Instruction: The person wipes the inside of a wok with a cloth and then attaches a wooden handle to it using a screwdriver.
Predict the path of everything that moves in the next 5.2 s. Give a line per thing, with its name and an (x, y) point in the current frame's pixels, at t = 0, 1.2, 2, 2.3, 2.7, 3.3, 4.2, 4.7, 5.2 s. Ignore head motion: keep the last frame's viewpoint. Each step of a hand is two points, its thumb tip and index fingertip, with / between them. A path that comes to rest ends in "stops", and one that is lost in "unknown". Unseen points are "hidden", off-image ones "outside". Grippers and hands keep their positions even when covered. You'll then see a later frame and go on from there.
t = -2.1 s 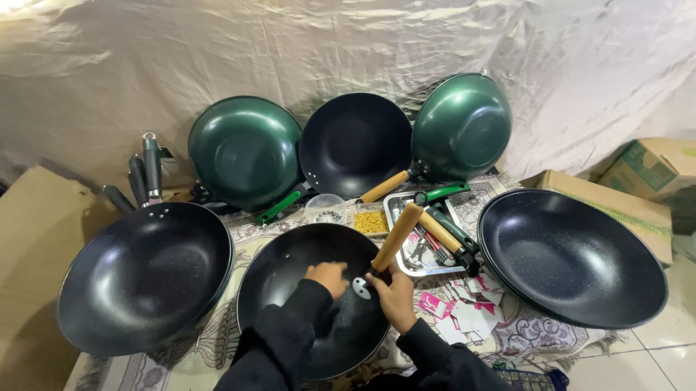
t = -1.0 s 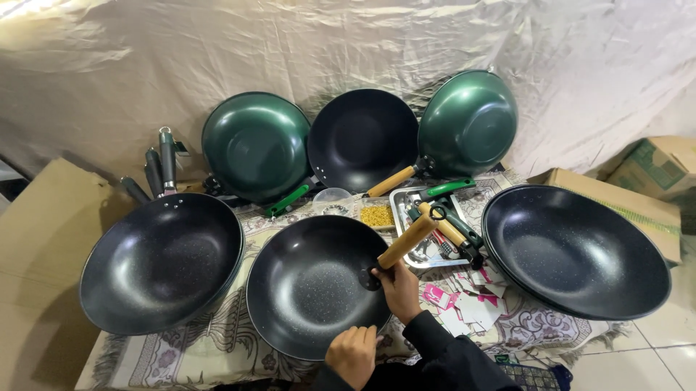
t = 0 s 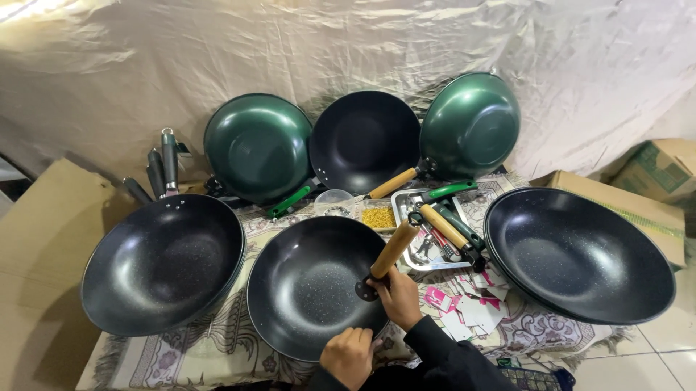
green wok with black interior: (320, 288) (350, 277) (351, 272) (352, 274) (344, 281) (341, 283) stops
wooden handle with hanging loop: (393, 252) (432, 162) (448, 158) (452, 165) (419, 185) (371, 208) (358, 235) (355, 229) (353, 228)
left hand: (378, 339)/(368, 343) (330, 252)/(324, 262) (325, 257)/(320, 263) (334, 255)/(332, 262) (331, 249)/(325, 261) (329, 248)/(324, 259) (330, 269)/(319, 271) stops
right hand: (371, 281)/(377, 273) (381, 201)/(392, 196) (395, 194)/(404, 188) (390, 198)/(398, 191) (366, 235)/(365, 229) (353, 245)/(357, 247) (354, 259)/(348, 257) (348, 256)/(347, 253) (344, 255)/(345, 255)

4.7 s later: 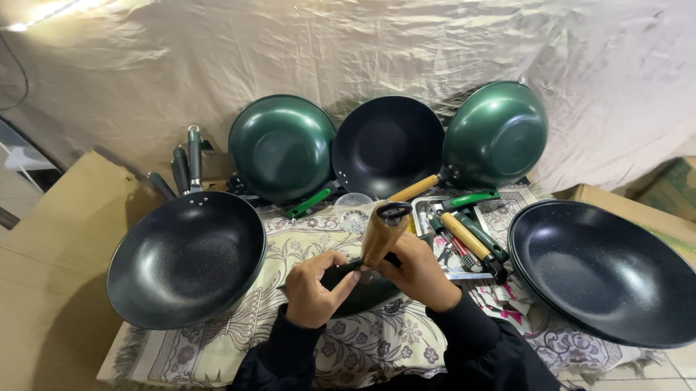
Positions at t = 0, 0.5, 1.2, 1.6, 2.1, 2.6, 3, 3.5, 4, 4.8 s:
green wok with black interior: (361, 293) (362, 290) (362, 281) (357, 278) (352, 280) (349, 274) (355, 272) (353, 270) (358, 279) (347, 272)
wooden handle with hanging loop: (382, 234) (380, 232) (382, 226) (376, 227) (366, 229) (363, 226) (368, 225) (366, 228) (375, 233) (334, 197)
left hand: (358, 271)/(346, 273) (357, 269)/(345, 272) (355, 263)/(343, 265) (346, 261)/(336, 262) (339, 262)/(330, 263) (338, 260)/(329, 263) (340, 256)/(329, 260) (339, 257)/(328, 262) (345, 262)/(333, 268) (318, 251)/(316, 253)
right hand: (373, 260)/(373, 257) (370, 259)/(371, 259) (374, 251)/(374, 250) (371, 247)/(372, 250) (364, 248)/(359, 249) (355, 249)/(351, 251) (360, 245)/(355, 249) (363, 242)/(354, 244) (366, 262)/(359, 253) (348, 243)/(361, 238)

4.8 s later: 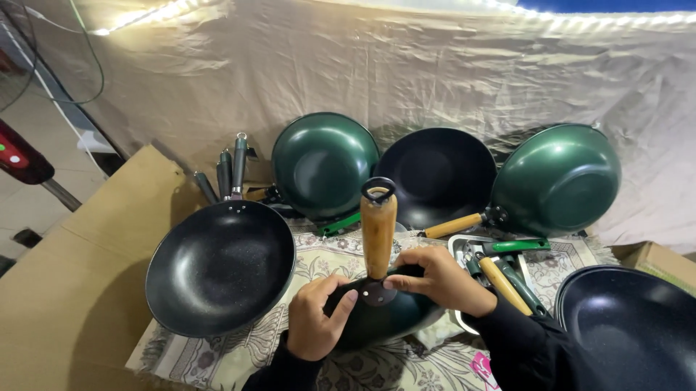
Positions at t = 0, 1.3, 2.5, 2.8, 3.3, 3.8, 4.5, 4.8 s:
green wok with black interior: (381, 318) (386, 323) (390, 329) (385, 331) (360, 294) stops
wooden handle with hanging loop: (377, 234) (388, 261) (371, 280) (363, 285) (286, 256) (267, 253) (269, 254) (273, 251)
clear plastic cup of screws: (389, 235) (389, 235) (389, 235) (389, 235) (389, 235) (389, 235) (403, 237) (422, 227)
left hand: (354, 292)/(351, 290) (370, 302)/(357, 308) (375, 314)/(363, 311) (370, 314)/(358, 309) (331, 299)/(322, 304) (322, 296)/(316, 300) stops
right hand: (385, 286)/(400, 282) (397, 304)/(384, 288) (387, 308)/(391, 302) (382, 308)/(390, 299) (407, 243)/(406, 238) (408, 264)/(401, 255) (396, 262)/(399, 261) (413, 246)/(422, 253)

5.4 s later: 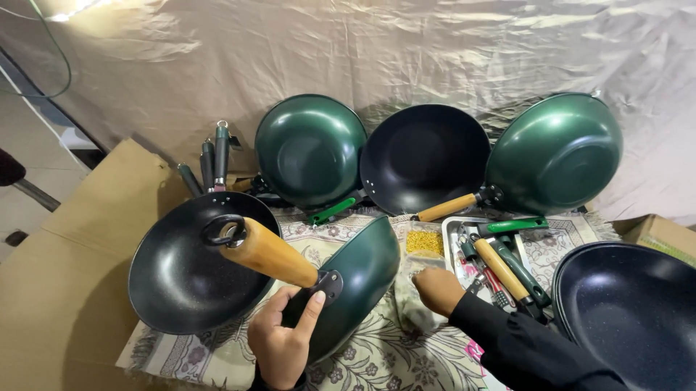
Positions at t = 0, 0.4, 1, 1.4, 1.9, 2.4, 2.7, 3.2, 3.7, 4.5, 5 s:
green wok with black interior: (348, 285) (349, 285) (352, 286) (353, 289) (355, 290) (360, 294) (365, 297) (373, 312) (367, 318) (360, 324) (357, 325)
wooden handle with hanging loop: (271, 254) (274, 258) (285, 262) (283, 264) (293, 266) (308, 275) (324, 282) (355, 292) (360, 298) (366, 307) (371, 308)
small metal screw: hidden hidden hidden hidden hidden (421, 233) (407, 226) (363, 265) hidden hidden hidden
left hand: (318, 294)/(310, 301) (319, 297)/(310, 300) (324, 300)/(313, 305) (323, 301)/(315, 308) (326, 303)/(317, 309) (332, 307)/(319, 313) (340, 310)/(325, 312) (349, 315)/(335, 320) (348, 319)/(336, 322) (350, 320)/(337, 321) (353, 320)/(341, 318)
right hand: (429, 284)/(427, 290) (421, 266)/(427, 266) (422, 262)/(425, 267) (423, 273)/(423, 275) (424, 271)/(420, 274) (435, 242)/(423, 244) (409, 223)/(410, 226) (362, 272)/(359, 269) (357, 294)/(348, 295) (354, 311)/(349, 311) (357, 310)/(351, 310)

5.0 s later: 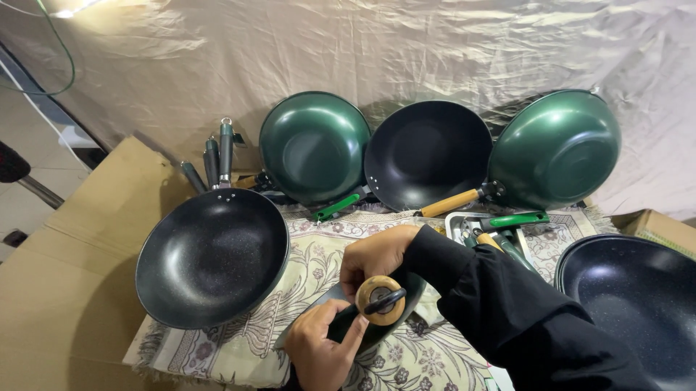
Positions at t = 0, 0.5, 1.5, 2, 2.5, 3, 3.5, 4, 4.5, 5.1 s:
green wok with black interior: (368, 318) (364, 318) (356, 306) (360, 296) (366, 292) (372, 292) (371, 289) (369, 287) (368, 278) (355, 281)
wooden handle with hanging loop: (381, 301) (385, 302) (387, 308) (397, 297) (410, 299) (412, 309) (407, 308) (398, 316) (351, 338) (305, 345)
left hand: (363, 313)/(350, 311) (365, 312)/(351, 312) (368, 314)/(351, 316) (375, 310)/(360, 313) (386, 314)/(365, 322) (397, 322)/(396, 319) (399, 318)/(395, 315) (397, 311)/(368, 322) (372, 315)/(358, 332) (352, 313)/(321, 319)
right hand: (367, 304)/(361, 304) (366, 308)/(356, 306) (399, 303)/(343, 287) (374, 313)/(363, 306) (386, 315)/(381, 302) (389, 298)/(386, 295) (386, 298)/(382, 295) (382, 290)/(380, 295) (392, 263)/(381, 228) (435, 267)/(436, 267)

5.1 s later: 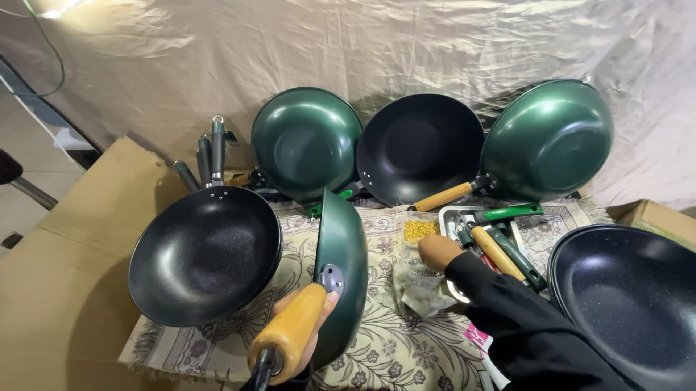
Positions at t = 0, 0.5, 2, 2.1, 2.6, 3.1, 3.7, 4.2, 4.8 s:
wooden handle with hanging loop: (291, 331) (303, 338) (331, 342) (332, 340) (355, 339) (356, 341) (357, 343) (357, 342) (355, 335)
small metal nut: hidden hidden (431, 208) (414, 236) (361, 293) (360, 289) stops
left hand: (338, 300)/(308, 306) (344, 302)/(322, 315) (352, 301)/(340, 324) stops
right hand: (427, 258)/(428, 258) (430, 259)/(429, 262) (430, 214)/(439, 213) (414, 240)/(421, 236) (361, 301)/(371, 297) (363, 301)/(364, 291) (363, 305)/(363, 294) (369, 299)/(361, 288) (371, 292)/(361, 285)

